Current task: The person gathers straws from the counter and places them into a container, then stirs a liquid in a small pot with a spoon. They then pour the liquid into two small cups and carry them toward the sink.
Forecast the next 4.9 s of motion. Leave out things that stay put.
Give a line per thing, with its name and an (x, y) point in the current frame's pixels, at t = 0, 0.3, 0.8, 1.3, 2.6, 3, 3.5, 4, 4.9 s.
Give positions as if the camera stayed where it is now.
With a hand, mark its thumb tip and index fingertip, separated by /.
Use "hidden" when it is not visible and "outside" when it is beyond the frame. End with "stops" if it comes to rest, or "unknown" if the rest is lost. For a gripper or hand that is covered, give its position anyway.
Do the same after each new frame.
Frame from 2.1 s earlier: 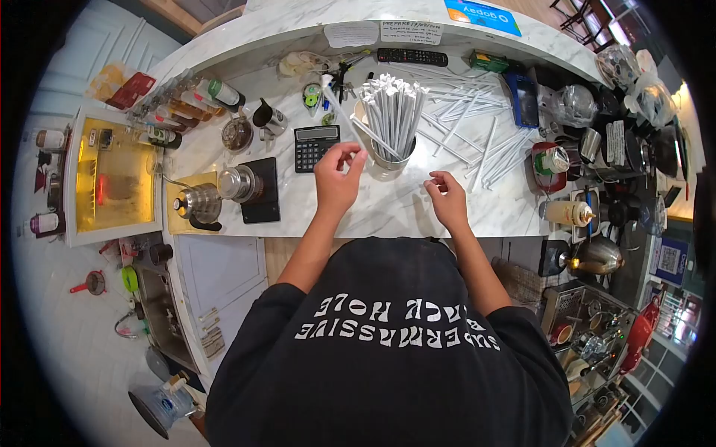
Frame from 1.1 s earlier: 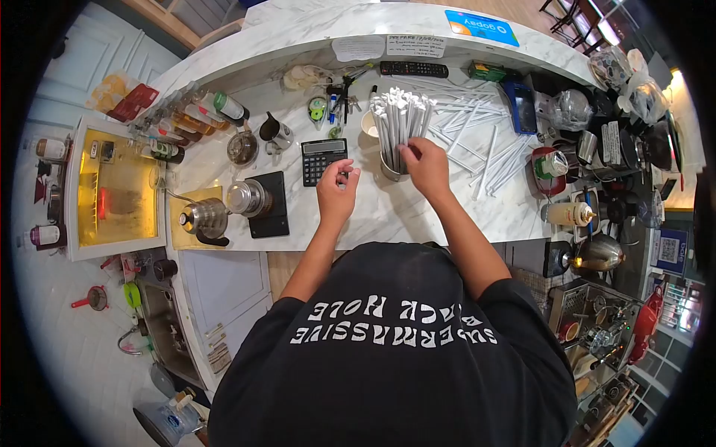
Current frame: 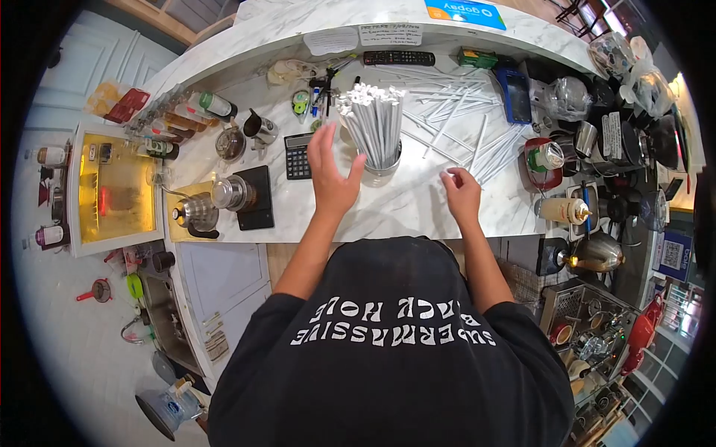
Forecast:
white wrapped straw: (478, 146) (478, 150) (484, 158) (509, 136) hidden hidden hidden hidden hidden
white wrapped straw: (431, 146) (431, 146) (429, 144) (448, 161) (335, 154) (352, 127) hidden hidden hidden
left hand: (361, 153)/(332, 122) (386, 198)/(376, 177) (446, 160)/(449, 147) (464, 167)/(469, 161) (329, 148)/(318, 149) (362, 138)/(342, 119) (378, 138)/(361, 109) (369, 148)/(355, 110) (355, 196)/(341, 184)
right hand: (441, 172)/(448, 170) (468, 164)/(476, 167) (478, 167)/(479, 172) (496, 155)/(494, 159) (419, 175)/(428, 164) (432, 167)/(439, 162) (383, 125)/(391, 103) (397, 134)/(396, 110) (439, 140)/(445, 139)

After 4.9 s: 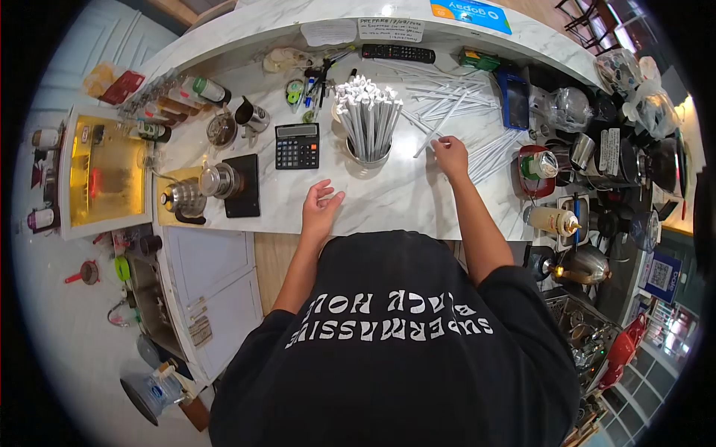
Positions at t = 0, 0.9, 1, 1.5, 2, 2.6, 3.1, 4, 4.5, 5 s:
white wrapped straw: (441, 123) (492, 156) (497, 150) (498, 141) (496, 132) (435, 121) hidden hidden hidden hidden
white wrapped straw: (436, 133) (436, 133) (441, 136) (445, 144) (416, 133) (334, 189) (307, 169) hidden hidden hidden
white wrapped straw: hidden (409, 112) (409, 112) (409, 112) (409, 112) (409, 112) (409, 112) (409, 112) (409, 117) (429, 161)
left hand: (342, 191)/(329, 178) (444, 160)/(445, 151) (449, 149)/(453, 142) (453, 140)/(457, 137) (443, 137)/(439, 132) (336, 193)/(328, 185) (306, 171)/(298, 166) (331, 176)/(325, 162) (334, 197)/(325, 183) (375, 192)/(368, 178)
right hand: (432, 139)/(438, 139) (478, 173)/(478, 178) (482, 166)/(482, 171) (483, 152)/(483, 157) (485, 159)/(486, 160) (412, 149)/(418, 141) (399, 177)/(411, 164) (416, 171)/(423, 164) (422, 129)/(427, 126) (454, 192)/(457, 189)

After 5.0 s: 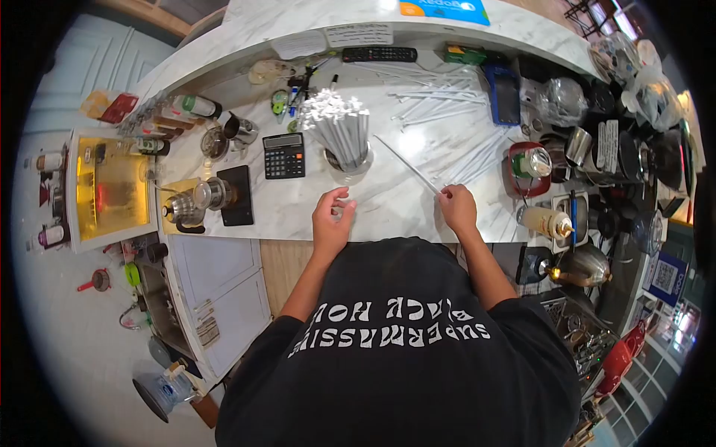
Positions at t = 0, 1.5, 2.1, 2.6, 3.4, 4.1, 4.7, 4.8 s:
white wrapped straw: (409, 165) (487, 127) (453, 160) (367, 119) hidden hidden hidden hidden
white wrapped straw: hidden (422, 103) (363, 187) (305, 171) (316, 139) hidden hidden hidden
left hand: (353, 200)/(346, 187) (422, 125)/(421, 122) (358, 213)/(353, 211) (314, 206)/(309, 205) (317, 157)/(309, 141) (341, 191)/(336, 180) (406, 185)/(401, 173) (417, 181)/(412, 171)
right hand: (439, 195)/(443, 191) (477, 154)/(475, 157) (431, 177)/(432, 175) (353, 147)/(357, 137) (397, 200)/(402, 194) (450, 163)/(458, 168) (448, 166)/(457, 175) (445, 163)/(454, 168)

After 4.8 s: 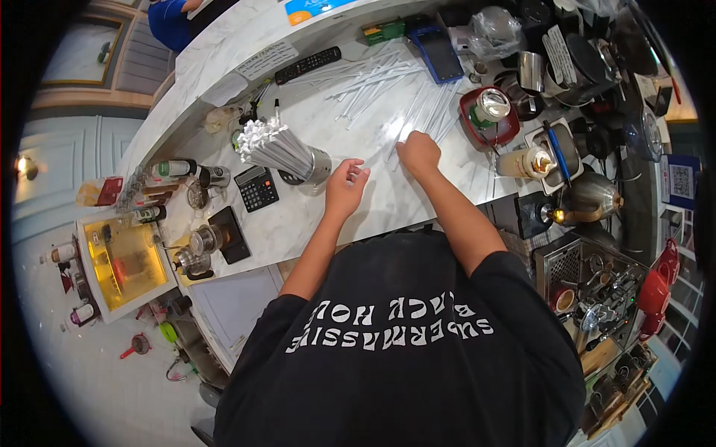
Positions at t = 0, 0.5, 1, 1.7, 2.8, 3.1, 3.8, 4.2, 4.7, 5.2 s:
white wrapped straw: (420, 123) (426, 138) (446, 140) (289, 118) hidden hidden hidden hidden hidden hidden
white wrapped straw: (403, 123) (400, 122) (392, 136) (270, 201) (307, 131) hidden hidden hidden hidden hidden
white wrapped straw: hidden hidden hidden hidden hidden hidden hidden hidden (441, 130) (439, 147)
left hand: (369, 170)/(363, 161) (387, 155)/(379, 150) (380, 172)/(375, 172) (285, 243)/(283, 243) (280, 184)/(268, 177) (276, 188)/(268, 182) (273, 199)/(269, 194) (277, 205)/(273, 200) (327, 210)/(322, 205) (390, 182)/(385, 175)
right hand: (398, 142)/(411, 144) (417, 149)/(422, 154) (437, 164)/(440, 166) (279, 165)/(282, 158) (356, 201)/(364, 192) (301, 158)/(315, 138) (281, 158)/(291, 151) (313, 168)/(319, 156) (434, 146)/(445, 153) (433, 159)/(436, 163)

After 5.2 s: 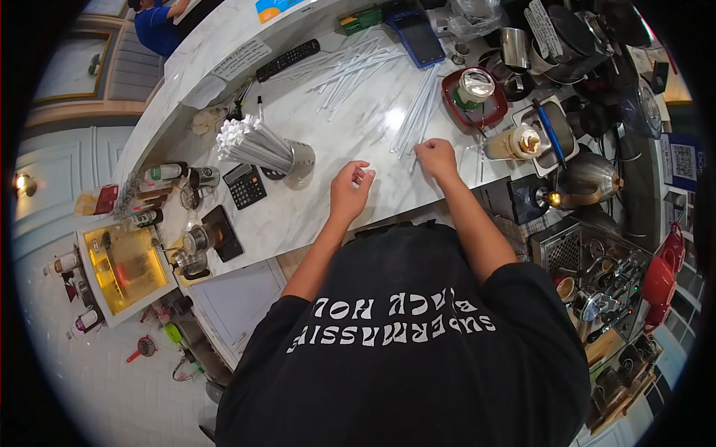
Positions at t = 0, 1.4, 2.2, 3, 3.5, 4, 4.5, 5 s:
white wrapped straw: (423, 132) (368, 144) hidden hidden hidden hidden hidden hidden
white wrapped straw: hidden (327, 179) (266, 196) (252, 181) (244, 172) hidden hidden hidden
left hand: (372, 171)/(367, 164) (330, 206)/(325, 205) (264, 210)/(261, 208) (249, 195)/(239, 184) (247, 182)/(235, 168) (258, 158)/(225, 143) (272, 158)/(231, 148) (330, 181)/(294, 166)
right hand: (417, 145)/(422, 149) (372, 176)/(374, 171) (347, 189)/(352, 183) (268, 167)/(279, 153) (276, 149)/(286, 131) (306, 158)/(315, 146) (372, 151)/(378, 144) (421, 127)/(430, 128)

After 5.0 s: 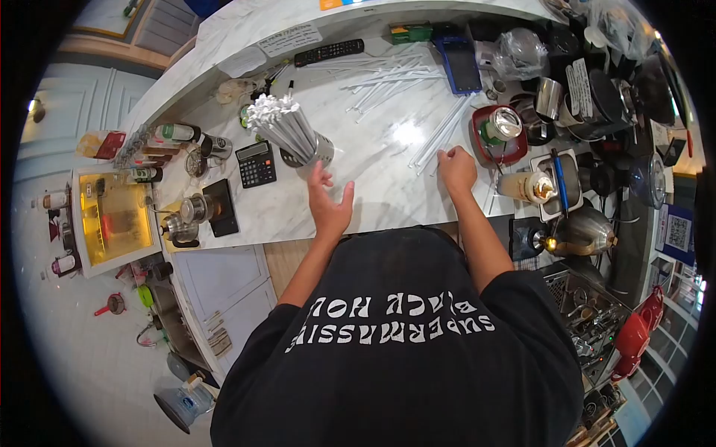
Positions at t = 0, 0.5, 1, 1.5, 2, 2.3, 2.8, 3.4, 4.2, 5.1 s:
white wrapped straw: (450, 139) (452, 158) (452, 157) (364, 133) hidden hidden hidden hidden hidden hidden
white wrapped straw: hidden (440, 132) (428, 143) (327, 182) (265, 185) (261, 149) hidden hidden hidden hidden
white wrapped straw: hidden hidden hidden hidden hidden hidden hidden (443, 134) (452, 178) (392, 153)
white wrapped straw: hidden hidden hidden hidden hidden hidden hidden hidden (437, 132) (339, 193)
left hand: (350, 182)/(318, 159) (431, 166)/(426, 157) (407, 176)/(402, 172) (325, 210)/(321, 209) (274, 214)/(272, 213) (270, 187)/(268, 182) (275, 167)/(265, 154) (291, 198)/(289, 190) (426, 159)/(420, 149) (338, 224)/(333, 223)
right hand: (443, 150)/(451, 153) (447, 169)/(449, 176) (446, 179)/(445, 183) (363, 175)/(365, 162) (319, 167)/(327, 146) (349, 191)/(369, 172) (364, 184)/(377, 174) (434, 144)/(442, 148) (446, 194)/(449, 198) (399, 176)/(404, 174)

